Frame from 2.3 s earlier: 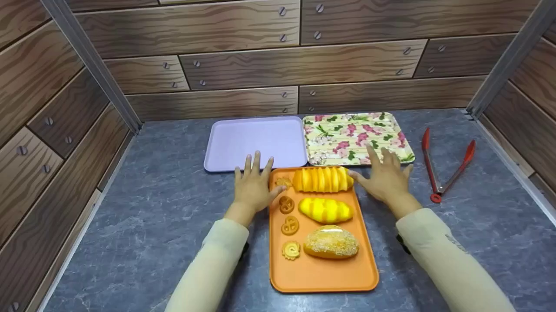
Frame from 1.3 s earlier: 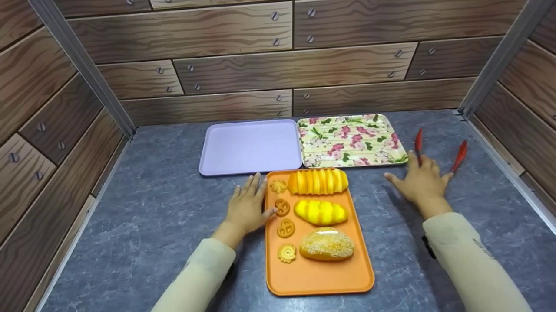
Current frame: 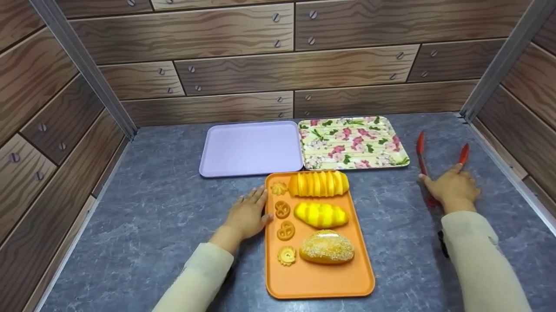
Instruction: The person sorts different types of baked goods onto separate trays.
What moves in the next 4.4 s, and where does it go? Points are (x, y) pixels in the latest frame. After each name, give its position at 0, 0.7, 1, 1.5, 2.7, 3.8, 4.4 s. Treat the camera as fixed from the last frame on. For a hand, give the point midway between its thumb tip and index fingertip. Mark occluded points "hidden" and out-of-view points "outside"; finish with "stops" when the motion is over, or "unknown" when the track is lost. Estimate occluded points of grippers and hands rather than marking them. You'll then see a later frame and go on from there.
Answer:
red kitchen tongs: (440, 166) (440, 165) (440, 164) (442, 168) (446, 166) (422, 157) (404, 162)
right hand: (443, 173) (445, 173) (445, 173) (449, 176) (453, 177) (429, 166) (413, 171)

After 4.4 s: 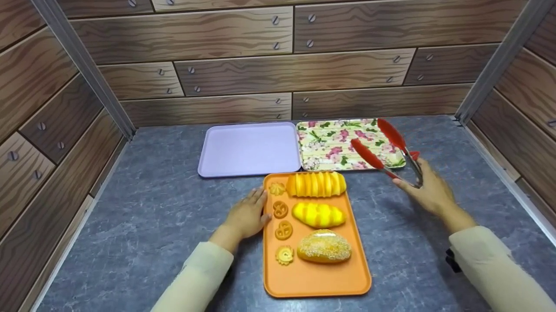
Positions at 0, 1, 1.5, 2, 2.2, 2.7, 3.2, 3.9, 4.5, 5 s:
red kitchen tongs: (400, 163) (374, 187) (372, 187) (371, 187) (371, 187) (370, 187) (371, 180) (373, 159) (379, 156) (388, 158)
long orange ridged bread loaf: (316, 184) (316, 184) (316, 184) (316, 184) (316, 184) (316, 182) (315, 169) (330, 136) (348, 126) (363, 129)
right hand: (409, 173) (388, 191) (386, 192) (386, 190) (386, 191) (387, 192) (386, 186) (387, 169) (392, 165) (399, 167)

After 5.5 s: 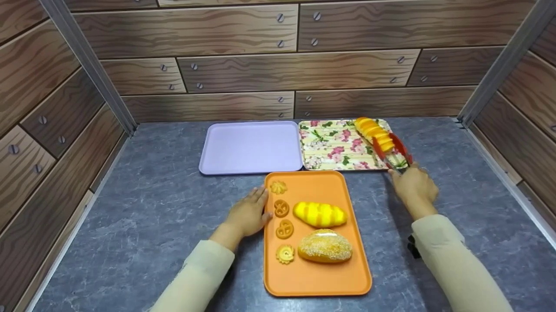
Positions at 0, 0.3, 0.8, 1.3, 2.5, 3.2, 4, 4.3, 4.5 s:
red kitchen tongs: (397, 162) (398, 163) (397, 165) (403, 161) (386, 172) (379, 192) (372, 207) (370, 210) (368, 211)
right hand: (406, 171) (406, 173) (406, 173) (410, 170) (397, 178) (388, 196) (386, 208) (383, 211) (381, 212)

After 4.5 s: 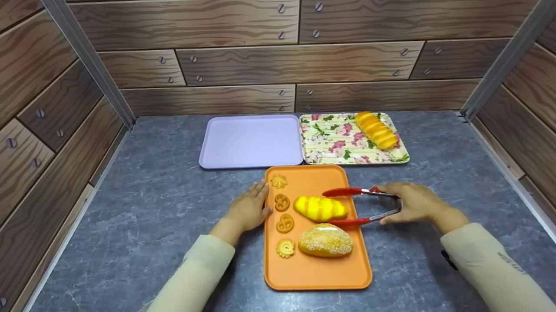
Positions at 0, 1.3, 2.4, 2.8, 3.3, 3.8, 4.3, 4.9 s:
red kitchen tongs: (369, 205) (373, 185) (379, 160) (381, 161) (383, 162) (383, 162) (382, 159) (382, 156)
yellow striped bread roll: (321, 208) (325, 176) (348, 137) (355, 136) (356, 140) stops
right hand: (382, 207) (385, 191) (390, 169) (390, 170) (390, 173) (391, 173) (392, 169) (395, 165)

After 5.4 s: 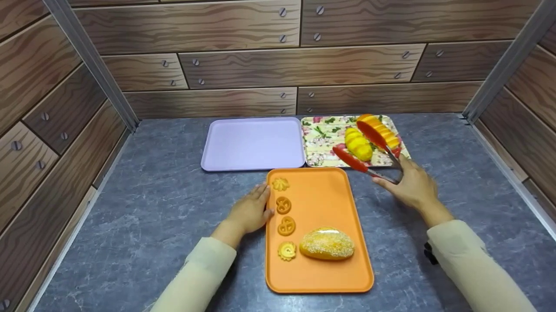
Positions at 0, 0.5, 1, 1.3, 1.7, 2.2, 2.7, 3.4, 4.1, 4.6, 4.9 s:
red kitchen tongs: (380, 163) (376, 174) (371, 192) (367, 202) (365, 215) (363, 231) (363, 237) (365, 237) (361, 215) (353, 193) (352, 183)
oval sesame bun: (327, 244) (327, 244) (327, 244) (327, 244) (327, 244) (327, 244) (327, 244) (327, 242) (322, 214) (318, 184) (319, 172)
right hand: (391, 169) (388, 180) (382, 196) (379, 205) (378, 215) (378, 229) (379, 235) (380, 236) (375, 218) (367, 199) (366, 191)

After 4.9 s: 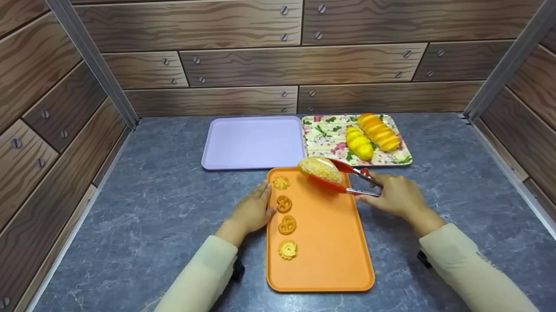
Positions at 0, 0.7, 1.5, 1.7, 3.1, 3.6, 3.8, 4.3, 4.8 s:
red kitchen tongs: (353, 182) (352, 161) (352, 157) (351, 156) (349, 153) (353, 147) (352, 148) (338, 163) (331, 175)
oval sesame bun: (320, 171) (326, 147) (331, 142) stops
right hand: (367, 190) (368, 170) (364, 171) (363, 172) (360, 168) (366, 156) (364, 158) (351, 169) (343, 180)

